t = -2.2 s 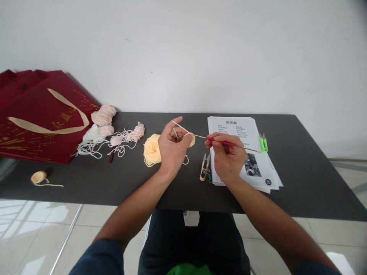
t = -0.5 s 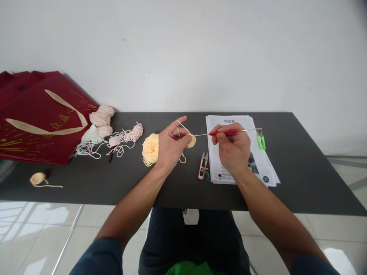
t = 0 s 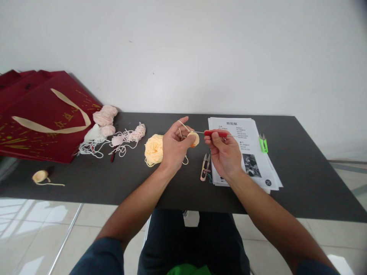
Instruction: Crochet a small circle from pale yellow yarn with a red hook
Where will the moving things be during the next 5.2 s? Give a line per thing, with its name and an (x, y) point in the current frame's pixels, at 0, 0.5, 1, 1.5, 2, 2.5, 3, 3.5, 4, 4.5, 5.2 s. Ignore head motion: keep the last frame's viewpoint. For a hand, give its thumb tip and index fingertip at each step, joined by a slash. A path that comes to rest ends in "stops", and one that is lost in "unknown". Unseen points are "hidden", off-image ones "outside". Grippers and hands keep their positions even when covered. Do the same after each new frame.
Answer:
red-handled crochet hook: (217, 134) (217, 139) (215, 140) (224, 135) (230, 133) (228, 137) (226, 138) (225, 137) (216, 134) (215, 135) (220, 136)
small pale yellow crochet circle: (194, 139) (196, 141) (194, 139) (196, 142) (193, 141) (187, 142) (187, 144) (187, 143) (193, 139) (196, 142) (196, 142)
left hand: (197, 135)/(189, 119) (201, 136)/(189, 114) (198, 132)/(191, 119) (202, 138)/(193, 121) (198, 136)/(191, 119) (192, 141)/(194, 121) (188, 145)/(199, 131) (189, 143)/(198, 130) (199, 136)/(193, 120) (200, 138)/(193, 121) (198, 138)/(189, 119)
right hand: (213, 132)/(213, 132) (208, 139)/(209, 135) (208, 141)/(209, 135) (215, 136)/(219, 134) (221, 133)/(225, 133) (217, 137)/(223, 136) (217, 139)/(222, 138) (218, 138)/(221, 137) (212, 133)/(212, 133) (212, 133)/(212, 134) (214, 135)/(217, 135)

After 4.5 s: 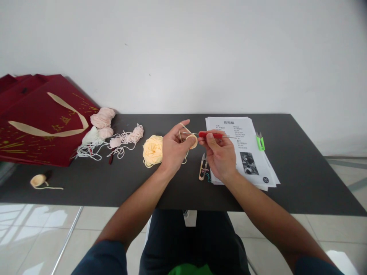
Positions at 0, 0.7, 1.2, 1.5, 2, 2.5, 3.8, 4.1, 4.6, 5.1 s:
red-handled crochet hook: (212, 134) (216, 135) (224, 138) (222, 142) (210, 156) (213, 147) (218, 133) (214, 134) (210, 150) (220, 134)
left hand: (197, 138)/(190, 121) (195, 138)/(185, 119) (193, 136)/(183, 118) (192, 135)/(183, 119) (189, 133)/(180, 121) (191, 132)/(185, 118) (195, 138)/(193, 125) (195, 137)/(191, 123) (193, 133)/(187, 119) (193, 135)/(189, 120)
right hand: (208, 133)/(208, 133) (210, 135)/(213, 135) (214, 137)/(218, 136) (211, 141)/(214, 139) (203, 153)/(197, 148) (202, 145)/(203, 141) (211, 133)/(214, 132) (209, 133)/(209, 132) (202, 147)/(201, 142) (212, 134)/(215, 132)

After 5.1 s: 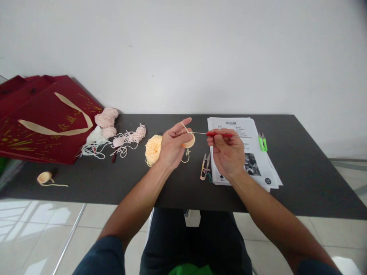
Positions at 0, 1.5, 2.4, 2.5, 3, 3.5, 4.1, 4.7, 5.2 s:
red-handled crochet hook: (221, 134) (211, 136) (214, 135) (218, 136) (228, 136) (227, 140) (217, 152) (225, 138) (216, 151)
left hand: (195, 136)/(191, 120) (198, 137)/(193, 119) (199, 138)/(191, 122) (198, 138)/(191, 122) (197, 137)/(188, 120) (195, 136)/(187, 121) (190, 135)/(183, 124) stops
right hand: (214, 135)/(217, 132) (207, 135)/(208, 133) (210, 135)/(210, 134) (211, 135)/(215, 134) (218, 135)/(223, 134) (214, 138)/(220, 138) (206, 149)/(204, 147) (213, 138)/(217, 136) (207, 150)/(205, 147)

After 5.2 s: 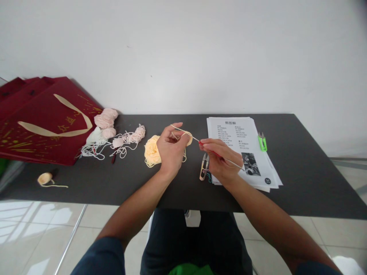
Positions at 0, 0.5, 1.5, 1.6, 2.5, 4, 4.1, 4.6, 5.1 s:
red-handled crochet hook: (214, 151) (215, 137) (217, 136) (214, 135) (223, 138) (219, 137) (221, 137) (225, 138) (224, 147)
left hand: (189, 134)/(181, 124) (187, 133)/(180, 124) (190, 134)/(182, 125) (192, 135)/(184, 125) (193, 136)/(183, 123) (194, 137)/(188, 119) (196, 139)/(189, 120) (192, 139)/(190, 122) (190, 141)/(192, 126)
right hand: (205, 150)/(203, 147) (208, 136)/(210, 134) (211, 134)/(212, 134) (210, 134)/(210, 133) (213, 137)/(216, 137) (210, 138)/(212, 135) (212, 138)/(215, 136) (214, 138)/(217, 138) (210, 146)/(213, 146)

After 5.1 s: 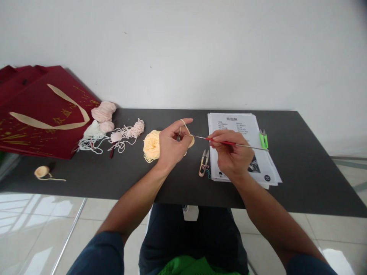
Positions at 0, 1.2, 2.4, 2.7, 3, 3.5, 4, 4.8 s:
red-handled crochet hook: (226, 143) (216, 134) (228, 132) (225, 132) (218, 130) (211, 131) (213, 131) (226, 135)
left hand: (190, 137)/(193, 120) (198, 132)/(190, 114) (192, 135)/(191, 117) (187, 138)/(194, 125) (192, 136)/(192, 128) (196, 133)/(186, 111) (197, 134)/(189, 115) (193, 132)/(185, 114)
right hand: (212, 141)/(214, 142) (207, 134)/(209, 130) (217, 132)/(222, 130) (217, 132)/(220, 131) (215, 129)/(217, 129) (207, 130)/(209, 129) (210, 130)/(210, 130) (216, 133)/(220, 133)

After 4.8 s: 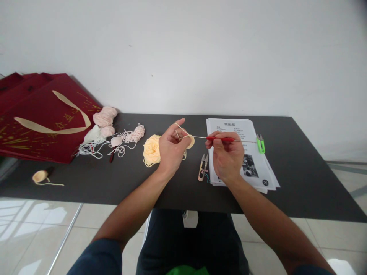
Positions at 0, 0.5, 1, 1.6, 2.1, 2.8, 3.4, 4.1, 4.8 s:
red-handled crochet hook: (224, 140) (218, 147) (208, 151) (219, 147) (226, 137) (215, 135) (205, 154) (220, 136) (224, 139)
left hand: (192, 137)/(184, 120) (189, 134)/(181, 122) (190, 133)/(183, 120) (192, 137)/(186, 120) (192, 140)/(192, 122) (194, 136)/(189, 120) (193, 133)/(184, 116) (196, 139)/(190, 121) (188, 142)/(191, 123)
right hand: (214, 139)/(218, 138) (208, 144)/(211, 142) (200, 151)/(199, 145) (209, 144)/(210, 145) (217, 136)/(222, 136) (209, 134)/(210, 133) (200, 155)/(197, 147) (213, 136)/(217, 135) (213, 139)/(218, 138)

